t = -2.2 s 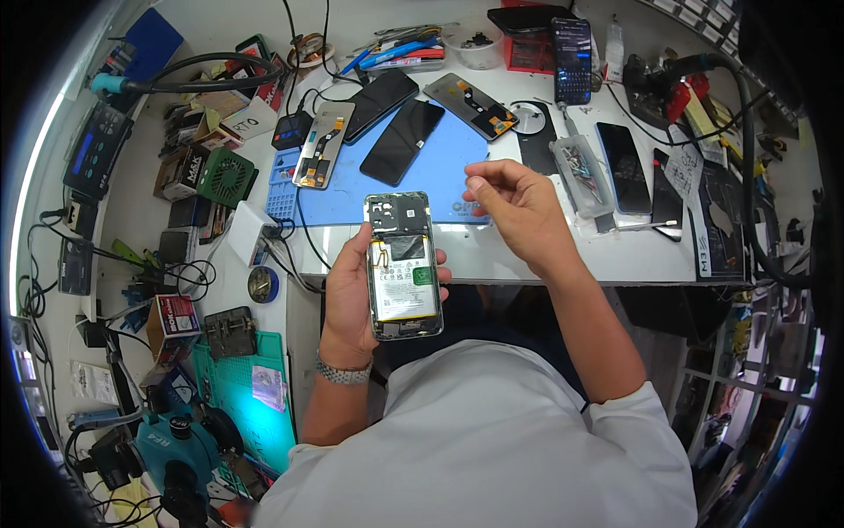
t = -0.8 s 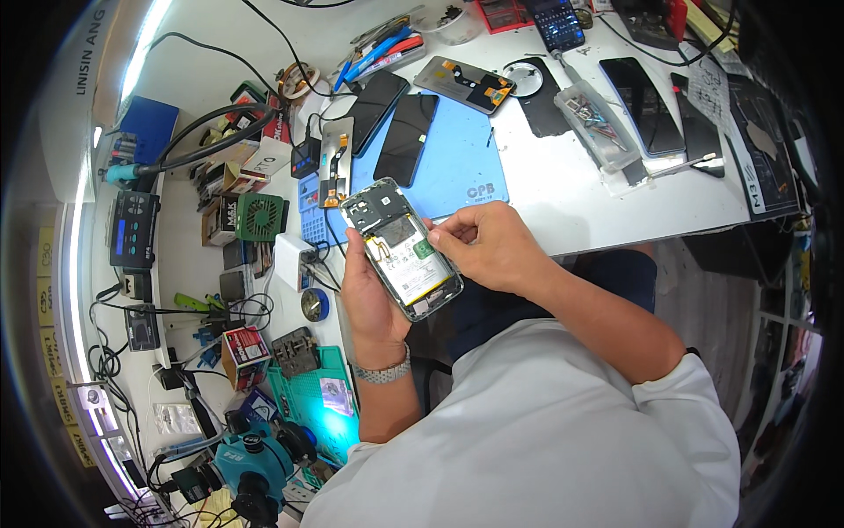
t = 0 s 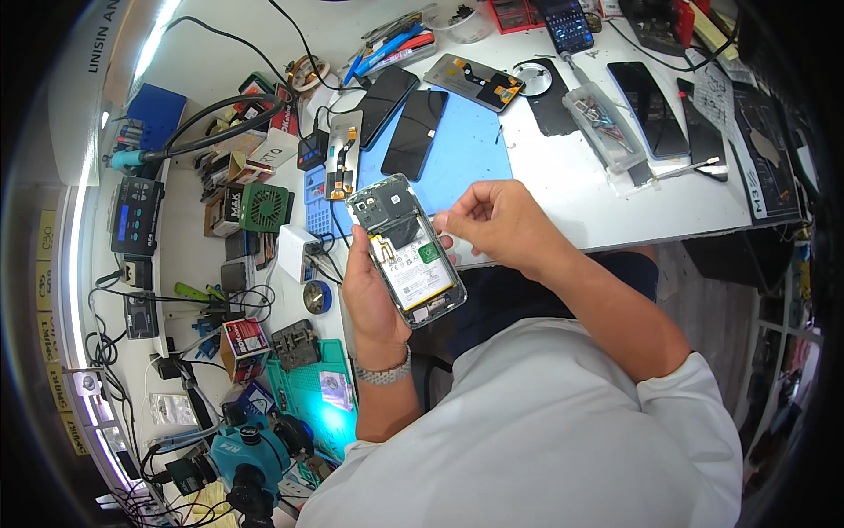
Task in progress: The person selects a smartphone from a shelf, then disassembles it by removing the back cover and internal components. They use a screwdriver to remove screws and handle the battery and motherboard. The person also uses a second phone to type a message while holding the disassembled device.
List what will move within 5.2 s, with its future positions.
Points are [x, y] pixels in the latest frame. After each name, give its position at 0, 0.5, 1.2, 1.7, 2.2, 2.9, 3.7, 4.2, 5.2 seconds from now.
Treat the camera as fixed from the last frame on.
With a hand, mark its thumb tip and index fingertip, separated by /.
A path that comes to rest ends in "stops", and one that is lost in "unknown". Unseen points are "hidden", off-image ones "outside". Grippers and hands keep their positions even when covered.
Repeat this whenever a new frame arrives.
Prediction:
opened smartphone body with white battery: [407, 253] [421, 262] [375, 245] [384, 241] [382, 239] [385, 224] [387, 226] [385, 226] [402, 240]
phone midframe with black board cover: [405, 248] [418, 257] [373, 242] [382, 238] [379, 235] [382, 222] [384, 224] [382, 224] [400, 236]
left hand: [355, 230]/[405, 203] [368, 230]/[429, 208] [318, 236]/[362, 199] [328, 235]/[368, 194] [324, 239]/[360, 194] [328, 221]/[368, 180] [331, 222]/[370, 180] [327, 229]/[368, 182] [374, 214]/[406, 203]
right hand: [440, 221]/[450, 228] [431, 204]/[420, 181] [436, 228]/[441, 233] [441, 253]/[440, 261] [439, 259]/[437, 260] [456, 256]/[437, 223] [451, 243]/[449, 224] [454, 237]/[450, 237] [444, 187]/[444, 197]

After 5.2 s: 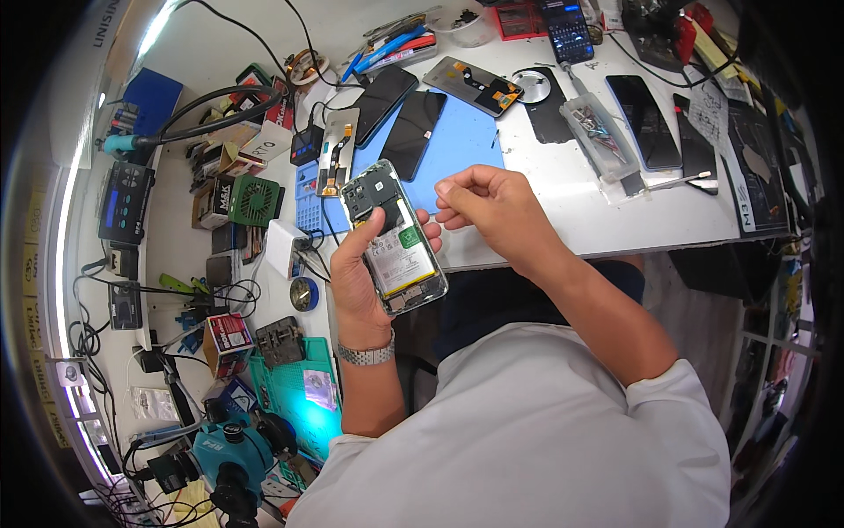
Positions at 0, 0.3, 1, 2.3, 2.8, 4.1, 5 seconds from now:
opened smartphone body with white battery: [394, 239] [395, 248] [407, 242] [428, 178] [435, 177] stops
phone midframe with black board cover: [392, 235] [393, 243] [405, 237] [429, 175] [436, 176] [445, 187] [437, 181]
thin silver pry tool: [678, 181] [678, 181] [678, 181] [678, 181] [669, 178] [528, 165] [484, 138]
left hand: [367, 212]/[399, 202] [391, 234]/[407, 223] [432, 240]/[417, 206] [408, 213]/[416, 204] [411, 218]/[425, 206] [418, 218]/[426, 211] [409, 201]/[411, 164]
right hand: [439, 188]/[437, 198] [416, 179]/[414, 189] [418, 183]/[416, 181] [521, 169]/[519, 160] [692, 181]/[685, 168] [497, 187]/[509, 166] [487, 167]/[492, 153]

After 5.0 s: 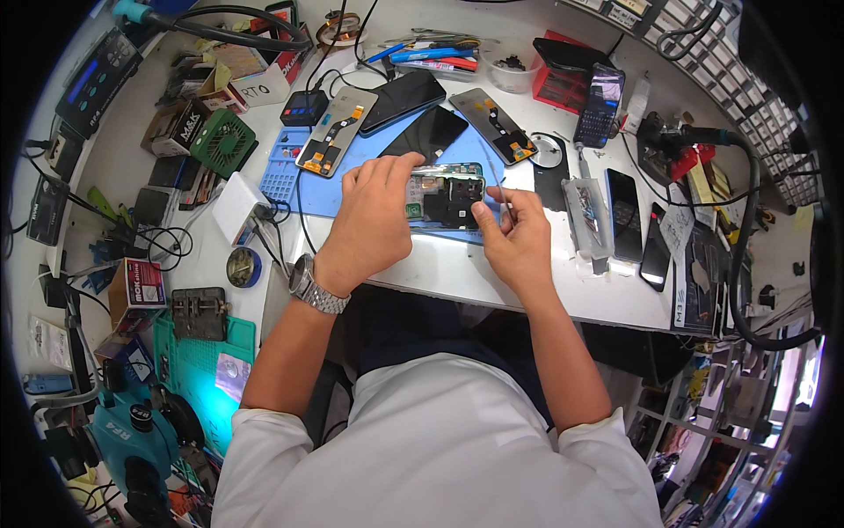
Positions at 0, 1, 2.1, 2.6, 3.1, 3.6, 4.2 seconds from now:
phone midframe with black board cover: [434, 201] [435, 186] [425, 142] [437, 147] [433, 176] [430, 165] [429, 179]
thin silver pry tool: [497, 181] [496, 152] hidden hidden [527, 209] stops
left hand: [399, 209]/[419, 175] [410, 221]/[415, 152] [404, 150]/[404, 132] [414, 170]/[407, 129] [417, 214]/[408, 135] [420, 192]/[396, 133] [418, 214]/[402, 136]
right hand: [485, 206]/[492, 195] [484, 171]/[482, 176] [484, 181]/[486, 173] [476, 185]/[477, 177] [444, 231]/[447, 226] [442, 226]/[444, 223] [461, 236]/[452, 228]

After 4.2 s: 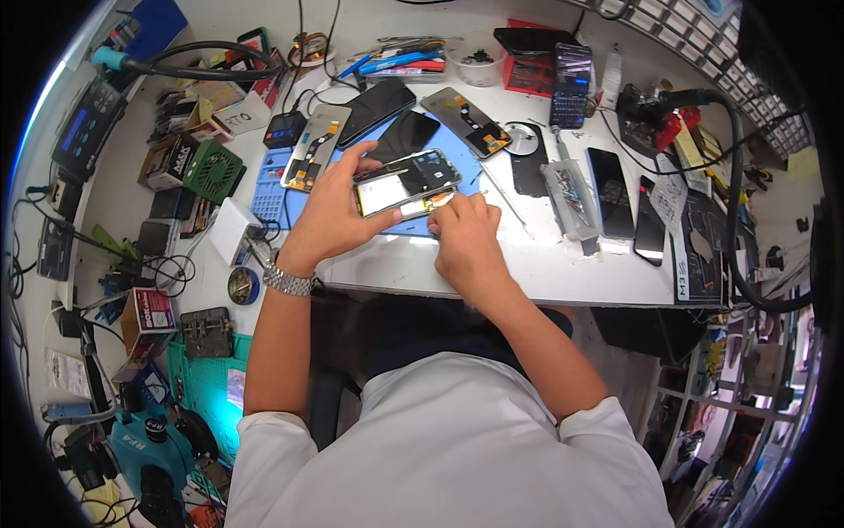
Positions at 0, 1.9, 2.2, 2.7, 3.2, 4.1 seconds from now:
phone midframe with black board cover: [406, 182] [387, 194] stops
black smartphone: [533, 41] [533, 41] [533, 41] [532, 38] [508, 26] [442, 223]
right hand: [444, 233]/[435, 226] [443, 245]/[439, 233] [452, 234]/[450, 225] [506, 37]/[504, 52] [499, 43]/[497, 50] [466, 249]/[461, 241]

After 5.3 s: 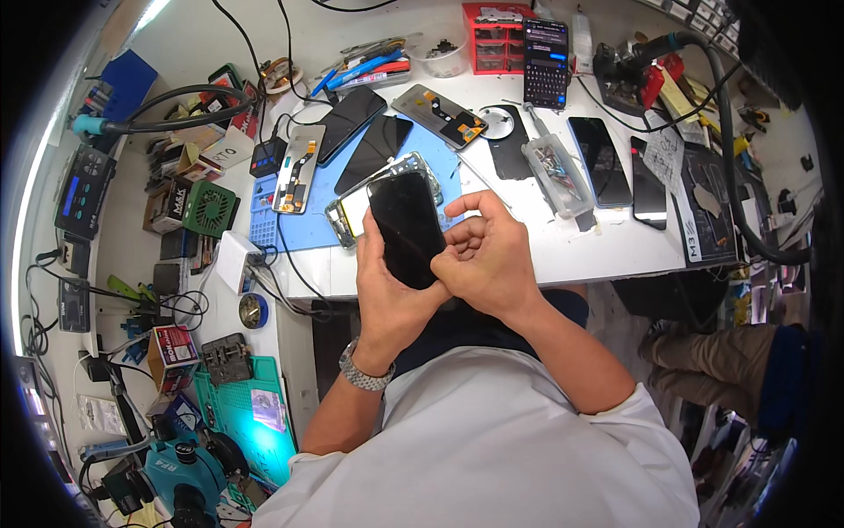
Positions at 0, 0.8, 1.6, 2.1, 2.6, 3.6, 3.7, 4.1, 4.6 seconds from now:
black smartphone: [410, 235] [404, 240] [405, 238] [408, 241] [425, 238] [483, 262] [480, 261] [479, 252] [480, 250]
left hand: [460, 273]/[391, 205] [456, 273]/[399, 214] [463, 273]/[372, 212] [455, 271]/[375, 214] [448, 281]/[397, 212] [460, 285]/[473, 273] [458, 282]/[472, 270] [460, 264]/[469, 257] [474, 260]/[474, 258]
right hand: [443, 254]/[453, 213] [435, 256]/[447, 205] [441, 246]/[454, 199] [440, 249]/[455, 201] [448, 257]/[484, 198] [518, 277]/[530, 258] [513, 280]/[526, 261] [550, 196]/[556, 198] [421, 65]/[423, 60]

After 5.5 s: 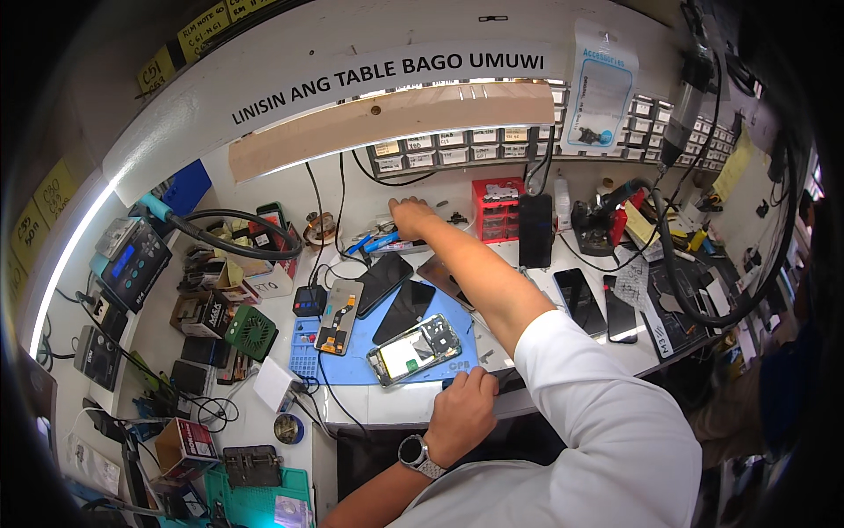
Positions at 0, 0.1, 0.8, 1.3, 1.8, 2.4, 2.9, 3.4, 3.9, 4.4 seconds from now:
black smartphone: [501, 383] [501, 383] [501, 383] [501, 382] [490, 390] [493, 394] [493, 394] [493, 394] [497, 386] [495, 362]
metal precision knife: hidden hidden hidden [539, 284] [557, 382] [554, 400] [552, 401] [555, 408] [562, 375] [557, 352]
left hand: [485, 402]/[490, 391] [485, 401]/[490, 391] [490, 390]/[483, 388] [482, 400]/[489, 392] [486, 408]/[493, 404] [487, 414]/[494, 408] [489, 417]/[493, 411] [487, 418]/[492, 411] [483, 410]/[490, 402] [485, 366]/[476, 363]
right hand: [403, 231]/[397, 214] [402, 232]/[395, 215] [384, 221]/[388, 213] [501, 310]/[504, 295] [534, 394]/[539, 383] [527, 409]/[534, 401] [524, 410]/[530, 402] [523, 415]/[534, 406] [537, 381]/[550, 370] [522, 353]/[537, 346]

